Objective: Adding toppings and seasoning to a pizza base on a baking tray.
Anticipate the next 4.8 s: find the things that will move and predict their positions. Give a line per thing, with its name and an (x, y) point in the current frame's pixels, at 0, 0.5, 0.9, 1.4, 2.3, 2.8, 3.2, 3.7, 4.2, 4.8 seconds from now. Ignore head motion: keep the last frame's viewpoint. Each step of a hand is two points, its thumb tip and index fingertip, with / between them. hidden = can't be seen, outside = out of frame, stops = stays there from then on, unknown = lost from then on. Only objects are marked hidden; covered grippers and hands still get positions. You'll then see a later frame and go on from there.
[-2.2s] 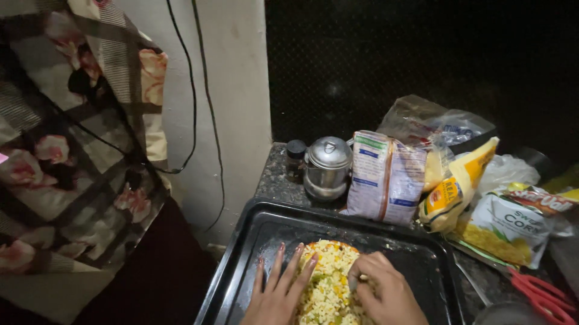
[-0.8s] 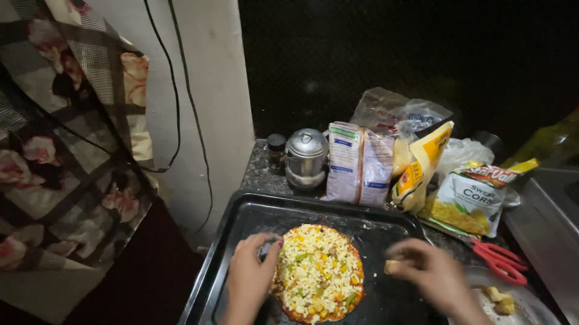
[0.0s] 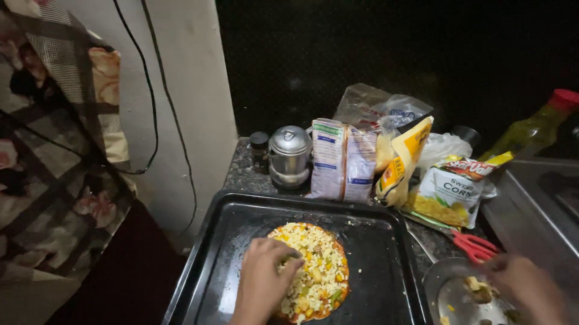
yellow-brown topping chunks: (478, 289) (482, 272) (313, 234) (298, 228) (315, 228) hidden hidden hidden hidden hidden
handful of small yellow-brown topping pieces: hidden hidden hidden hidden hidden hidden (484, 292) (477, 301) (453, 305) (456, 265)
left hand: (297, 259)/(291, 249) (275, 248)/(273, 239) (277, 246)/(279, 234) (273, 256)/(279, 237) (277, 244)/(276, 231) (297, 226)/(297, 219) (347, 228)/(346, 221) (353, 236)/(354, 228) (355, 240)/(355, 232) (407, 254)/(414, 258)
right hand: (479, 271)/(482, 264) (469, 277)/(483, 278) (319, 242)/(321, 237) (306, 234)/(298, 224) (323, 233)/(320, 223) (475, 275)/(478, 267) (484, 316)/(492, 279) (473, 322)/(472, 284) (449, 320)/(446, 291) (452, 276)/(447, 265)

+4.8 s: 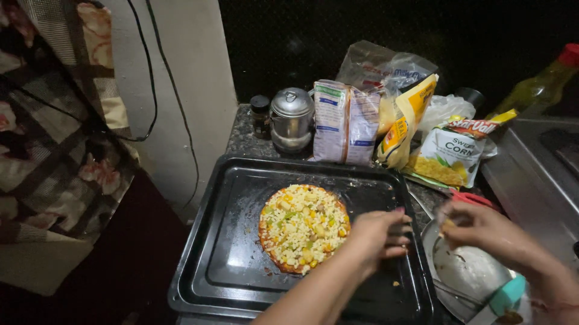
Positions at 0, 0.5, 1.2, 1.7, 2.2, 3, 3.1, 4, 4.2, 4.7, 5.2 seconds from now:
handful of small yellow-brown topping pieces: (448, 225) (377, 222) (321, 228) (314, 208) (315, 206) (317, 204) (322, 203) (321, 208) hidden hidden hidden
left hand: (401, 215)/(408, 219) (376, 204)/(397, 208) (324, 205)/(333, 206) (298, 203)/(306, 204) (259, 212)/(263, 204) (306, 203)/(312, 199) (310, 206)/(315, 205) (309, 207)/(307, 205) (288, 199)/(291, 203) (282, 217)/(283, 214) (278, 210)/(280, 212)
right hand: (443, 235)/(438, 226) (427, 222)/(425, 215) (378, 215)/(376, 208) (309, 210)/(306, 194) (303, 236)/(299, 224) (323, 206)/(318, 193) (318, 210)/(313, 195) (318, 214)/(314, 205) (325, 213)/(323, 206) (306, 214)/(304, 201) (317, 197)/(318, 187)

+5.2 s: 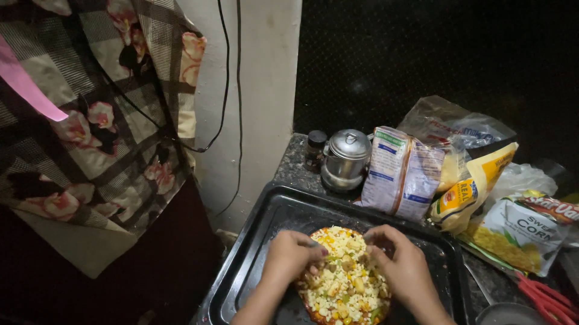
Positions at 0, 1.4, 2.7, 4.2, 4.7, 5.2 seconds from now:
left hand: (323, 253)/(324, 255) (327, 232)/(331, 217) (335, 266)/(325, 259) (301, 215)/(315, 218) (311, 206)/(329, 203) (353, 300)/(338, 238)
right hand: (367, 249)/(369, 238) (331, 246)/(329, 226) (387, 283)/(382, 270) (390, 245)/(379, 232) (379, 235)/(368, 219) (371, 297)/(367, 279)

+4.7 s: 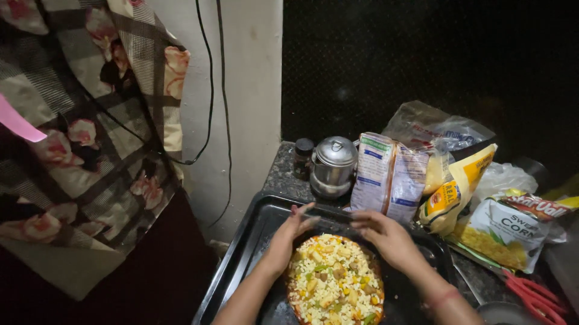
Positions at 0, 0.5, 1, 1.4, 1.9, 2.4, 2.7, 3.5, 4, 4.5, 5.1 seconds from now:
left hand: (294, 211)/(313, 206) (338, 302)/(322, 241) (308, 276)/(314, 256) (306, 279)/(309, 243) outside/(321, 259) (290, 281)/(271, 221) outside/(301, 251) outside/(309, 259) (287, 278)/(268, 230) (303, 268)/(305, 251) (349, 206)/(349, 159)
right hand: (362, 236)/(352, 221) (357, 298)/(352, 281) (357, 274)/(353, 262) (373, 268)/(367, 255) outside/(344, 306) outside outside outside outside (351, 307)/(351, 292) (363, 229)/(379, 211)

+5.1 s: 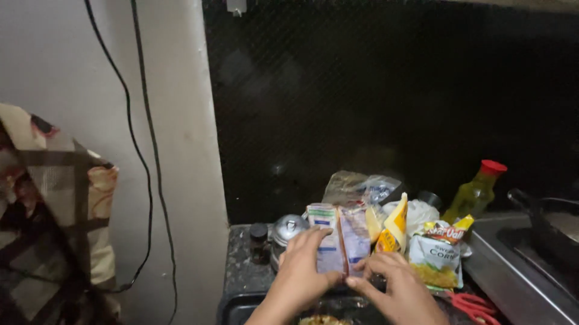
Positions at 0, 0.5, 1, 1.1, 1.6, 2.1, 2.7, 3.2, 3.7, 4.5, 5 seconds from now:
dark seasoning jar with black cap: (260, 244) (263, 231) (255, 238) (250, 237) (332, 297) outside outside outside outside outside outside
left hand: (340, 277)/(326, 233) (265, 237)/(263, 211) (251, 246)/(257, 221) (251, 247)/(247, 220) (339, 304)/(318, 273) outside/(344, 311) outside outside outside outside outside
right hand: (354, 292)/(361, 271) (341, 244)/(342, 217) (335, 267)/(336, 244) (338, 276)/(337, 251) outside/(337, 280) outside/(368, 310) outside outside outside/(358, 312) outside outside/(360, 318)

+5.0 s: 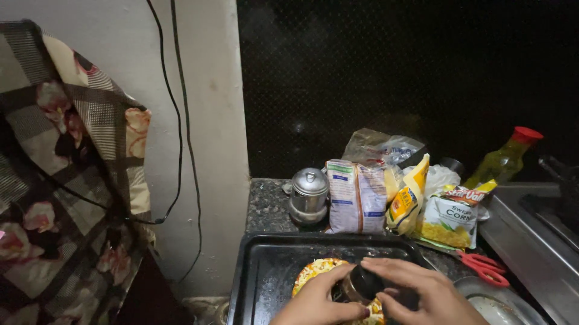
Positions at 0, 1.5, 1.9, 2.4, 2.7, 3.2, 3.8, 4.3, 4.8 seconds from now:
dark seasoning jar with black cap: (359, 284) (373, 271) (373, 242) (375, 225) (381, 216) (358, 244) (377, 213) (359, 234) (336, 242)
left hand: (365, 313)/(369, 276) (369, 288)/(353, 215) (371, 285)/(368, 204) (279, 258)/(287, 245) (290, 263)/(292, 253) (295, 263)/(296, 256) stops
right hand: (382, 299)/(368, 264) (407, 257)/(365, 227) (387, 248)/(365, 216) (363, 259)/(382, 204) (356, 259)/(376, 207) (353, 261)/(370, 212) (347, 248)/(374, 196) (346, 263)/(369, 209) (334, 264)/(340, 218)

